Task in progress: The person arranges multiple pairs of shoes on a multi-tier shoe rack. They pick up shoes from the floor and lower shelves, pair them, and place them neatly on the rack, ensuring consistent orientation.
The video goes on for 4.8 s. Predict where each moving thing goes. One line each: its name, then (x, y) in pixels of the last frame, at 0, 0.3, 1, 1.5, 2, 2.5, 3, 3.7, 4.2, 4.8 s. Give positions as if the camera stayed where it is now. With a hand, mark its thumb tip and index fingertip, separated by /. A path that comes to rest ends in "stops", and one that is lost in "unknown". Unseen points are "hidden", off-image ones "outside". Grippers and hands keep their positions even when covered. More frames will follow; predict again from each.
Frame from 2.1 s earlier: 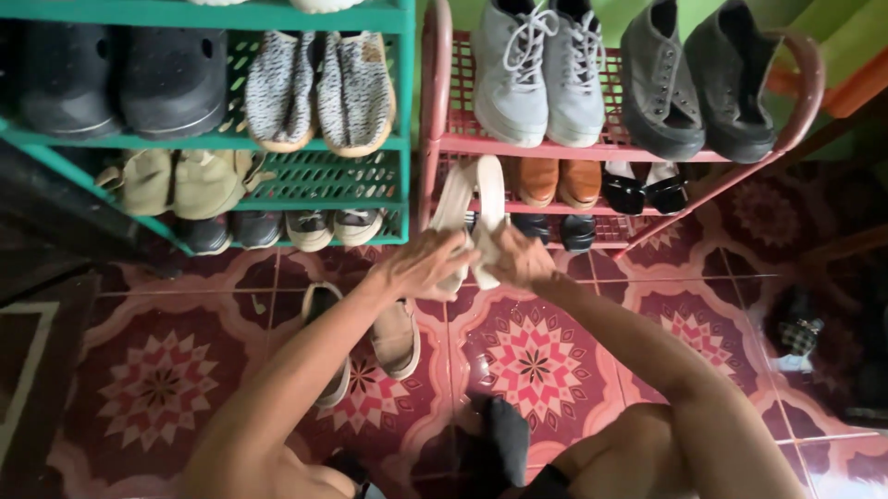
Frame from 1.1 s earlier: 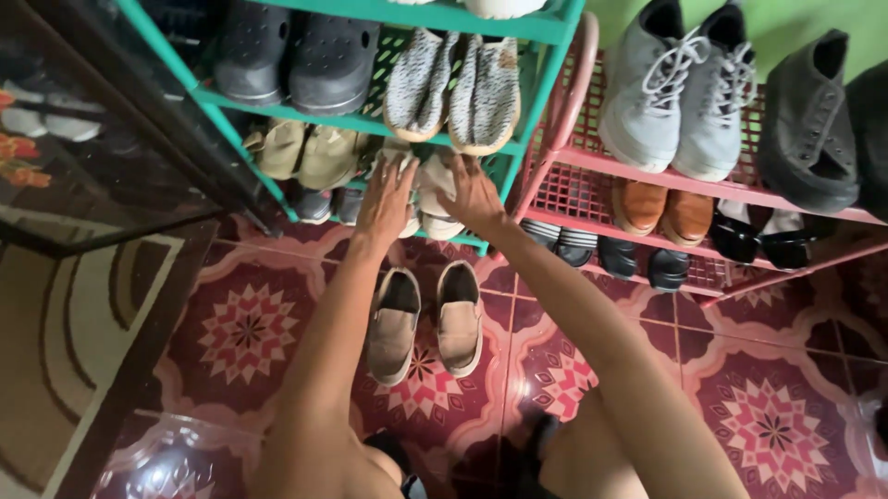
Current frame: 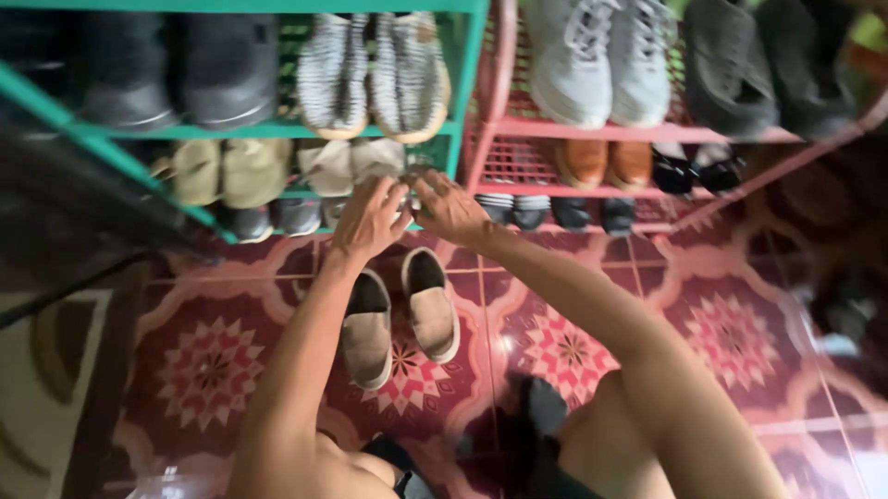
orange leather shoe: (583, 164) (583, 164) (587, 164) (570, 158) (495, 152) (497, 153) (491, 162) stops
orange leather shoe: (630, 165) (630, 165) (642, 169) (621, 161) (537, 159) (543, 157) (533, 161) stops
glossy black sandal: (673, 169) (673, 169) (673, 169) (673, 169) (673, 169) (673, 169) (673, 169) (593, 182) (585, 172) (576, 166)
glossy black sandal: (717, 168) (717, 168) (717, 168) (717, 168) (717, 168) (717, 168) (717, 168) (717, 168) (710, 168) (620, 166)
left hand: (409, 208)/(407, 188) (515, 240)/(512, 233) (606, 197)/(603, 166) (570, 193)/(587, 165) (504, 183)/(506, 164) (524, 191)/(534, 173) (596, 208)/(607, 179) (580, 212)/(592, 171) (596, 209)/(582, 166) (556, 211)/(567, 195)
right hand: (409, 215)/(409, 184) (521, 231)/(520, 214) (615, 178)/(656, 144) (596, 181)/(628, 155) (519, 183)/(541, 163) (542, 183)/(554, 160) (658, 194)/(691, 155) (583, 204)/(600, 175) (688, 179)/(714, 165) (596, 180)/(621, 153)

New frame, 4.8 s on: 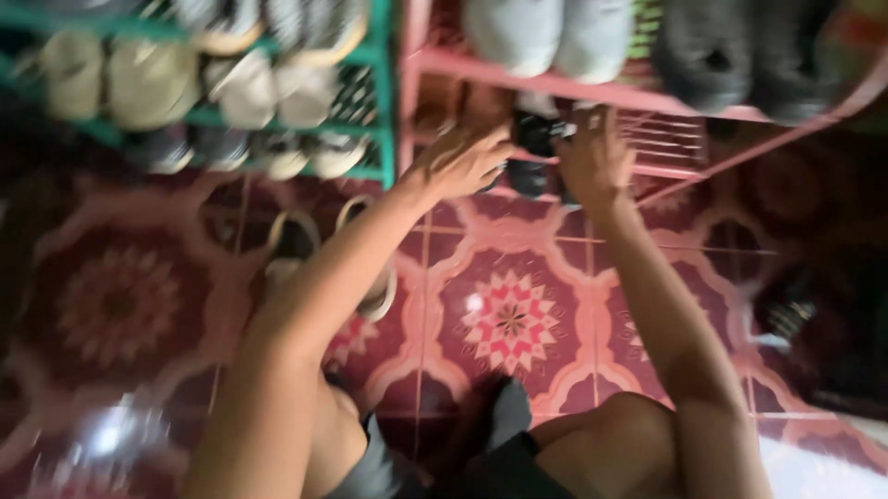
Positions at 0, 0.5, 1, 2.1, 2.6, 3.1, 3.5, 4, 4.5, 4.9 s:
brown slip-on loafer: (366, 258) (352, 260) (353, 247) (620, 228) (707, 148) (684, 139) (676, 142) stops
light grey lace-up sneaker: (597, 35) (597, 35) (597, 35) (597, 35) (597, 35) (597, 35) (597, 35) (597, 35) outside outside
left hand: (499, 168)/(513, 152) (323, 230)/(316, 218) (342, 226)/(329, 199) (622, 207)/(620, 153) (652, 210)/(661, 148) (618, 199)/(631, 170) (542, 176)/(552, 168) (465, 94)/(451, 112) (513, 59)/(480, 104) outside
right hand: (553, 140)/(585, 113) (356, 246)/(359, 216) (352, 252)/(347, 223) (563, 284)/(552, 285) (682, 175)/(666, 189) (687, 155)/(661, 171) (573, 167)/(564, 193) (552, 33)/outside (669, 29)/(677, 6) (720, 105)/(697, 62)

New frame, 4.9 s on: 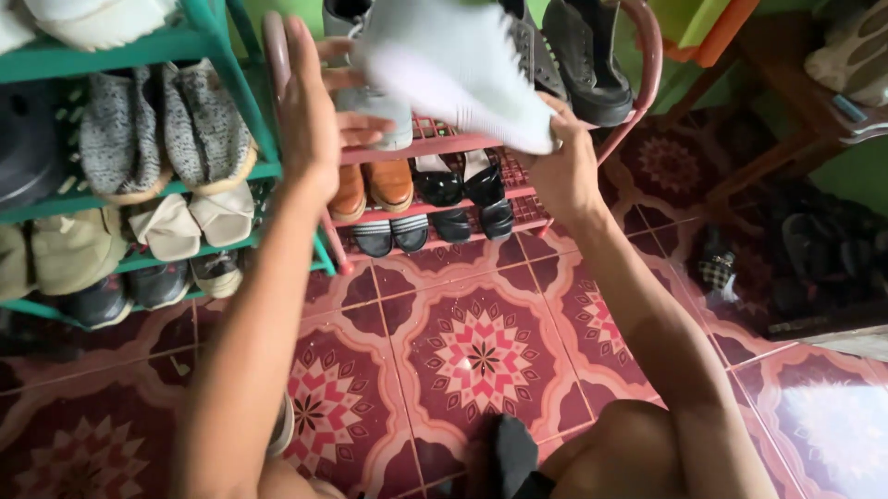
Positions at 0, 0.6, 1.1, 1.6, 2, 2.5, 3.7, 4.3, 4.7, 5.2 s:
brown slip-on loafer: (282, 420) (282, 420) (282, 420) (282, 420) (282, 420) (282, 420) (282, 420) (109, 463) (120, 442) (144, 380)
light grey lace-up sneaker: (455, 72) (396, 328) (367, 348) (357, 358) stops
light grey lace-up sneaker: (364, 97) (364, 97) (364, 97) (364, 97) (364, 97) (379, 76) (354, 387) (357, 402) stops
left hand: (292, 30)/(361, 49) (376, 336)/(381, 317) (334, 338)/(346, 334) (362, 282)/(353, 285) (354, 157)/(358, 153) (312, 131)/(311, 115) (325, 402)/(328, 386) (241, 361)/(236, 351) (234, 364)/(232, 358) (250, 294)/(229, 304)
right hand: (552, 124)/(527, 99) (431, 285)/(432, 291) (402, 333)/(409, 317) (369, 275)/(372, 271) (427, 106)/(437, 98) (413, 139)/(416, 113) (389, 371)/(397, 357) (281, 364)/(278, 345) (266, 371)/(267, 361) (265, 324)/(253, 309)

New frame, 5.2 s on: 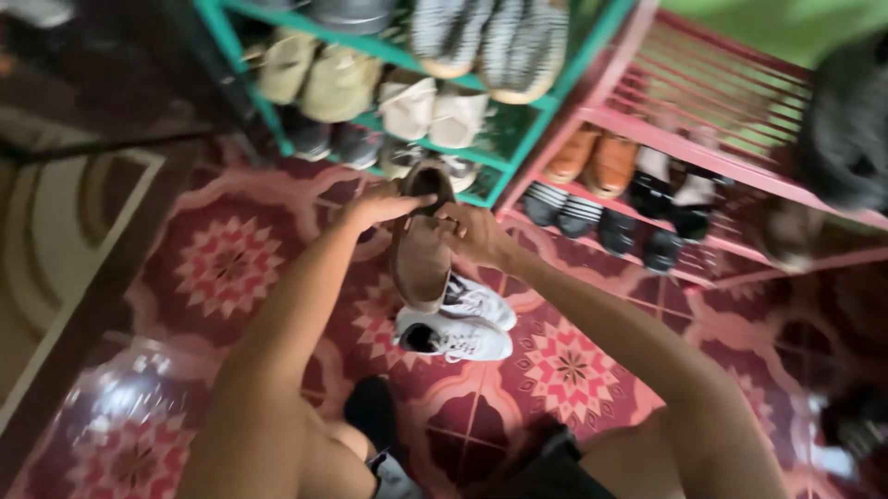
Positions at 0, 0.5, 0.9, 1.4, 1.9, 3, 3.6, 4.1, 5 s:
brown slip-on loafer: (790, 233) (790, 233) (790, 233) (790, 233) (790, 233) (785, 235) (754, 246) (678, 258) (745, 80)
brown slip-on loafer: (423, 238) (587, 266) (701, 209) (688, 62) (670, 45) (658, 53) stops
left hand: (449, 202)/(412, 199) (621, 219)/(598, 192) (702, 148)/(684, 135) (682, 142)/(685, 80) (652, 135)/(652, 89) (781, 260)/(759, 238) (767, 249)/(701, 212) (661, 297)/(663, 246) (714, 163)/(714, 138)
right hand: (441, 234)/(436, 215) (633, 263)/(616, 267) (633, 268)/(640, 261) (695, 115)/(684, 98) (661, 144)/(679, 115) (802, 247)/(777, 267) (714, 272)/(710, 264) (623, 295)/(619, 272) (753, 138)/(753, 128)

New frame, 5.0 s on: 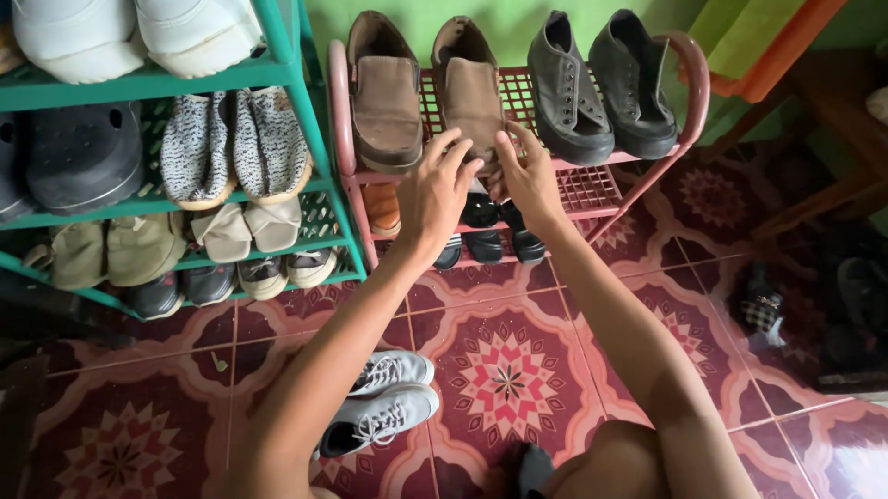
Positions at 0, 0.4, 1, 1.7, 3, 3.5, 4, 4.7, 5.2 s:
light grey lace-up sneaker: (388, 371) (388, 371) (388, 371) (395, 357) (587, 247) (587, 193) (596, 190) (605, 189) (605, 189)
light grey lace-up sneaker: (377, 419) (377, 419) (377, 419) (377, 419) (377, 419) (377, 419) (377, 419) (377, 419) (394, 397)
left hand: (480, 165)/(472, 147) (457, 177)/(461, 166) (367, 330)/(364, 310) (377, 340)/(368, 320) (588, 289)/(602, 227) (599, 266)/(604, 222) (576, 256)/(584, 221) (408, 296)/(395, 298) (341, 320)/(335, 326)
right hand: (499, 134)/(504, 123) (486, 172)/(494, 162) (379, 357)/(366, 330) (396, 353)/(385, 340) (583, 290)/(579, 282) (617, 205)/(606, 213) (611, 201)/(615, 219) (403, 332)/(405, 312) (393, 425)/(361, 402)

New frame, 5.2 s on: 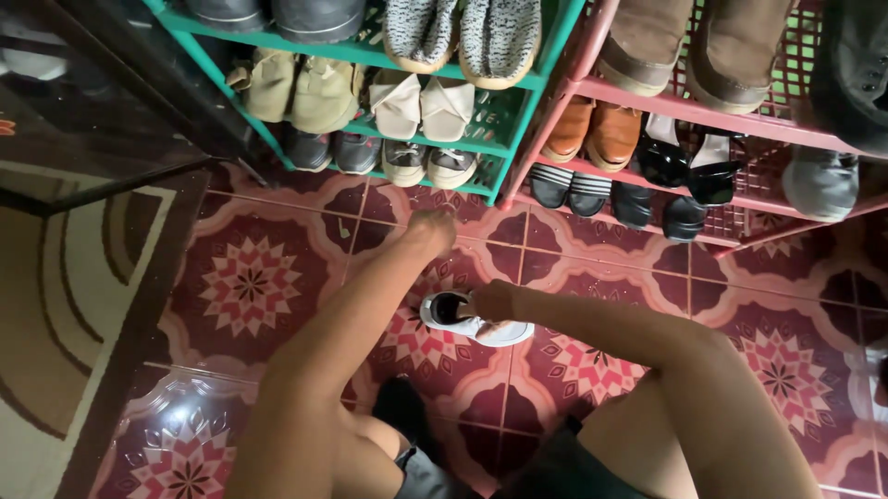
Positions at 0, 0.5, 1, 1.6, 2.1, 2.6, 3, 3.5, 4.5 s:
light grey lace-up sneaker: (476, 319) (517, 275) (612, 236) (770, 216) (751, 219) (772, 179) (768, 173) (750, 168) (769, 184)
left hand: (455, 230)/(447, 234) (509, 244)/(491, 222) (604, 180)/(605, 162) (800, 228)/(795, 160) (693, 212)/(700, 168) (692, 217)/(710, 171) (684, 235)/(716, 218) (659, 226)/(695, 212) (437, 129)/(427, 130)
right hand: (476, 343)/(451, 312) (519, 279)/(524, 273) (666, 260)/(655, 246) (744, 280)/(750, 251) (739, 272)/(734, 266) (782, 193)/(758, 207) (778, 181)/(757, 201) (744, 199)/(760, 174) (482, 191)/(479, 174)

